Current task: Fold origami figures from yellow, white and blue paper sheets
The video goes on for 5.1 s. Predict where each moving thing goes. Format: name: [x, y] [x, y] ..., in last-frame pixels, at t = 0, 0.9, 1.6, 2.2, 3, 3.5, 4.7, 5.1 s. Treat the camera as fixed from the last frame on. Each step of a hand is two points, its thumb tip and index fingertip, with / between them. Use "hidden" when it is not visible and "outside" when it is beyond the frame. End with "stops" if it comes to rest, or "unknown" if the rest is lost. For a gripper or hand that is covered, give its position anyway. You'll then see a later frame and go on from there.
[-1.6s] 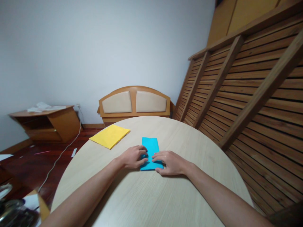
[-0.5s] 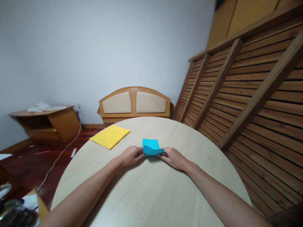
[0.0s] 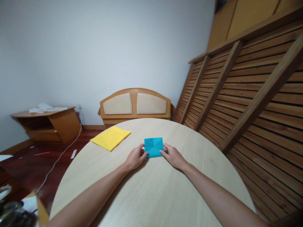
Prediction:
blue paper sheet: [154, 148] [153, 154] [156, 157] [157, 156] [159, 155] [159, 154] [153, 156] [154, 150]
left hand: [148, 152]/[148, 148] [150, 157]/[150, 147] [153, 165]/[155, 154] [156, 164]/[159, 155] [154, 163]/[155, 155] [154, 163]/[154, 152] [152, 148]/[151, 150] [146, 140]/[145, 142]
right hand: [159, 150]/[162, 151] [155, 156]/[153, 143] [157, 158]/[155, 147] [157, 160]/[158, 147] [162, 157]/[163, 147] [163, 157]/[162, 146] [159, 155]/[156, 150] [162, 150]/[161, 145]

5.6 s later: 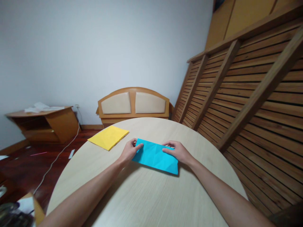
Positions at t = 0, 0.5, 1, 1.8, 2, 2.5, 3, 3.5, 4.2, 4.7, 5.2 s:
blue paper sheet: [156, 156] [152, 160] [152, 159] [155, 159] [157, 159] [157, 158] [158, 158] [159, 156] [162, 152] [155, 159] [160, 157]
left hand: [145, 144]/[141, 144] [142, 152]/[142, 146] [142, 152]/[141, 148] [149, 158]/[152, 152] [150, 161]/[156, 154] [154, 168]/[157, 156] [153, 165]/[155, 154] [152, 168]/[155, 155] [153, 160]/[154, 162] [150, 164]/[155, 154] [151, 164]/[155, 155]
right hand: [162, 149]/[161, 146] [156, 156]/[153, 148] [153, 164]/[152, 152] [155, 163]/[155, 150] [155, 164]/[155, 151] [154, 165]/[154, 151] [155, 162]/[153, 152] [157, 159]/[156, 149] [162, 156]/[160, 147] [156, 164]/[153, 152] [167, 152]/[167, 145]

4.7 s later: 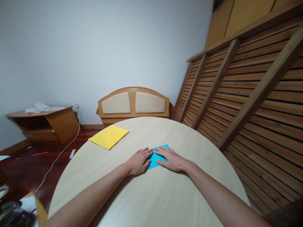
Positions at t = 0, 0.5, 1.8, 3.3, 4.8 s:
left hand: [151, 162]/[155, 152] [152, 162]/[156, 153] [153, 169]/[155, 157] [152, 164]/[154, 151] [150, 159]/[151, 148]
right hand: [157, 162]/[153, 151] [167, 150]/[168, 144] [166, 151]/[164, 147] [159, 157]/[152, 154] [156, 167]/[156, 150]

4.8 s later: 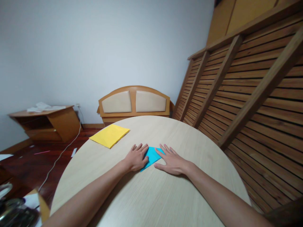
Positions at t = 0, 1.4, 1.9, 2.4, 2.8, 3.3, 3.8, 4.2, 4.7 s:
left hand: [149, 158]/[150, 147] [153, 168]/[155, 152] [153, 167]/[155, 152] [153, 169]/[155, 154] [150, 164]/[154, 156] [149, 161]/[153, 157] [149, 159]/[152, 158] [149, 157]/[151, 158] [151, 156]/[153, 153]
right hand: [155, 166]/[155, 148] [158, 161]/[155, 158] [158, 160]/[155, 160] [159, 161]/[154, 158] [158, 161]/[153, 157] [158, 159]/[154, 159] [157, 159]/[155, 158] [155, 159]/[153, 157] [157, 153]/[155, 153]

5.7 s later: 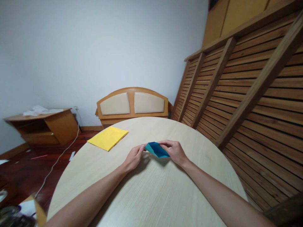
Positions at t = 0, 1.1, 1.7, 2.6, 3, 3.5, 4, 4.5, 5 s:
blue paper sheet: [157, 150] [157, 159] [157, 162] [157, 157] [153, 158] [156, 160] [156, 164] [153, 162] [152, 157]
left hand: [145, 145]/[150, 149] [150, 151]/[149, 155] [151, 151]/[150, 155] [152, 151]/[151, 154] [148, 147]/[146, 151] [151, 160]/[155, 150] [154, 167]/[155, 153] [150, 160]/[151, 149] [148, 158]/[151, 148]
right hand: [160, 145]/[156, 144] [159, 144]/[156, 140] [155, 149]/[155, 149] [157, 144]/[155, 146] [157, 148]/[157, 152] [158, 152]/[157, 153] [156, 158]/[150, 151] [158, 160]/[152, 153] [157, 157]/[152, 150]

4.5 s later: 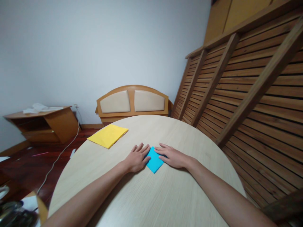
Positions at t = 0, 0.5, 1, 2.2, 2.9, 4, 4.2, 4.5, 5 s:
left hand: [151, 157]/[152, 147] [149, 156]/[152, 146] [152, 171]/[156, 154] [151, 164]/[154, 153] [153, 159]/[155, 158] [151, 157]/[148, 161] [150, 155]/[146, 159] [149, 155]/[144, 160] [147, 153]/[143, 157]
right hand: [158, 158]/[152, 151] [158, 155]/[153, 148] [163, 158]/[156, 157] [161, 152]/[160, 155] [159, 160]/[158, 158] [159, 157]/[160, 159] [158, 155]/[160, 157] [158, 153]/[157, 155] [157, 150]/[155, 147]

